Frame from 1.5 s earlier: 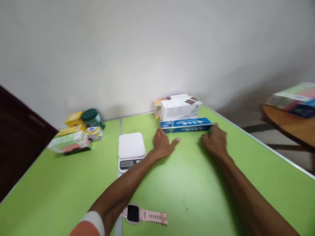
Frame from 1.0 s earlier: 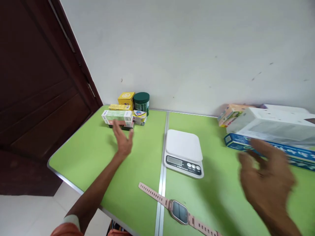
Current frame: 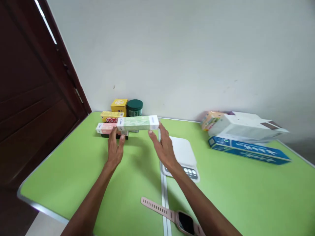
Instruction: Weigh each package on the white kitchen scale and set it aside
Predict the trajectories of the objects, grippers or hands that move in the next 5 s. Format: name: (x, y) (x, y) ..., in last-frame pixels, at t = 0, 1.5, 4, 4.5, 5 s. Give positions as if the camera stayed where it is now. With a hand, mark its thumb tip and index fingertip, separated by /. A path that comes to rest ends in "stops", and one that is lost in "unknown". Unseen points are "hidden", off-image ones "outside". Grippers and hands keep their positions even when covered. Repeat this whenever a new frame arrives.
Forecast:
light green and white box: (138, 123) (187, 148) (255, 146) stops
pink and white box: (107, 128) (107, 128) (136, 126) (180, 147) (179, 147)
left hand: (123, 135)/(118, 127) (174, 162)/(163, 141) (121, 136)/(118, 126) (165, 152)/(158, 142) (154, 147)/(148, 138)
right hand: (150, 131)/(156, 121) (223, 163)/(212, 149) (158, 136)/(161, 123) (209, 156)/(199, 146) (226, 159)/(214, 152)

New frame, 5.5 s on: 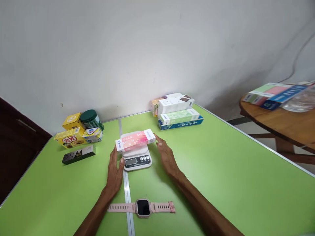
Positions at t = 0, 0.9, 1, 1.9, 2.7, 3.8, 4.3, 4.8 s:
pink and white box: (135, 140) (180, 112) (181, 115) stops
black and white R&O box: (79, 155) (79, 155) (79, 155) (81, 156) (134, 143) (145, 133) (178, 106) (182, 107)
left hand: (122, 157)/(118, 144) (174, 123)/(161, 111) (166, 130)/(153, 117) (67, 157)/(63, 157) (124, 157)/(114, 143) (133, 149)/(126, 135) (178, 114)/(165, 104) (154, 134)/(142, 120)

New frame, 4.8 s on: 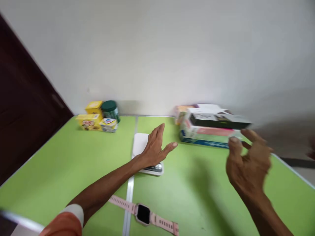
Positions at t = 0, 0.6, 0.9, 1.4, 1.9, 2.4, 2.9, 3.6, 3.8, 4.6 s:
yellow and white soap pack: (109, 125) (109, 125) (109, 126) (108, 134) (106, 138) (106, 138) (121, 136) (143, 142) stops
left hand: (173, 142)/(163, 123) (102, 134)/(98, 128) (104, 131)/(100, 128) (97, 131)/(102, 130) (101, 142)/(101, 133) (100, 147)/(105, 136) (114, 148)/(116, 136) (132, 150)/(131, 132) (117, 143)/(119, 138) (140, 142)/(141, 135)
right hand: (229, 137)/(234, 124) (103, 129)/(116, 120) (106, 129)/(114, 124) (108, 141)/(112, 134) (108, 146)/(112, 137) (109, 147)/(112, 138) (126, 146)/(128, 136) (153, 148)/(158, 136) (168, 151)/(168, 150) (143, 148)/(153, 135)

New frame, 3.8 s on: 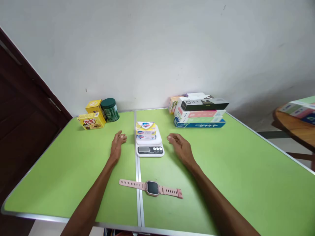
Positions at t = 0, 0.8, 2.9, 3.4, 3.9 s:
yellow and white soap pack: (146, 130) (146, 129) (217, 129) stops
long yellow snack box: (91, 121) (91, 121) (95, 122) (94, 130) (129, 127)
left hand: (123, 135)/(123, 131) (145, 128)/(144, 125) (83, 123)/(81, 123) (83, 132)/(85, 131) (116, 135)/(117, 127)
right hand: (169, 134)/(169, 135) (149, 134)/(154, 123) (97, 129)/(104, 119) (97, 138)/(102, 124) (138, 137)/(144, 121)

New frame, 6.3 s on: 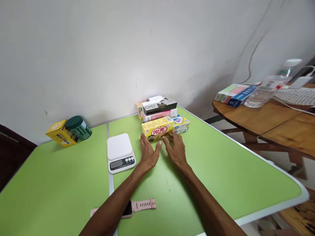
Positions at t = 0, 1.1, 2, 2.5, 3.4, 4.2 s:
dark green tub: (78, 128) (78, 128) (72, 148) (102, 141) (112, 139) (115, 137)
left hand: (160, 141)/(143, 133) (90, 140)/(78, 137) (86, 150)/(69, 150) (114, 150)/(99, 142) (88, 154)/(88, 149) (123, 150)/(113, 137)

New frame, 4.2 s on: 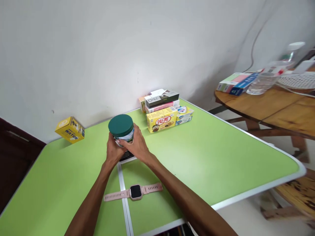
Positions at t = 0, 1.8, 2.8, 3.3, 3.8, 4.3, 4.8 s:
dark green tub: (122, 130) hidden (192, 122) stops
yellow cube box marked WATER: (70, 130) (69, 132) (64, 157) (113, 132) (118, 132) stops
pink smartwatch: (136, 191) (136, 191) (136, 191) (136, 191) (136, 191) (136, 192) (115, 165)
left hand: (130, 142)/(119, 130) (85, 137)/(66, 140) (88, 161)/(72, 167) (129, 143)/(114, 142) (131, 148)/(112, 140) (139, 200)/(138, 189) (110, 163)/(123, 159)
right hand: (118, 139)/(129, 121) (81, 150)/(89, 143) (70, 174)/(81, 153) (119, 151)/(124, 134) (124, 148)/(127, 135) (117, 145)/(131, 120) (116, 141)/(123, 120)

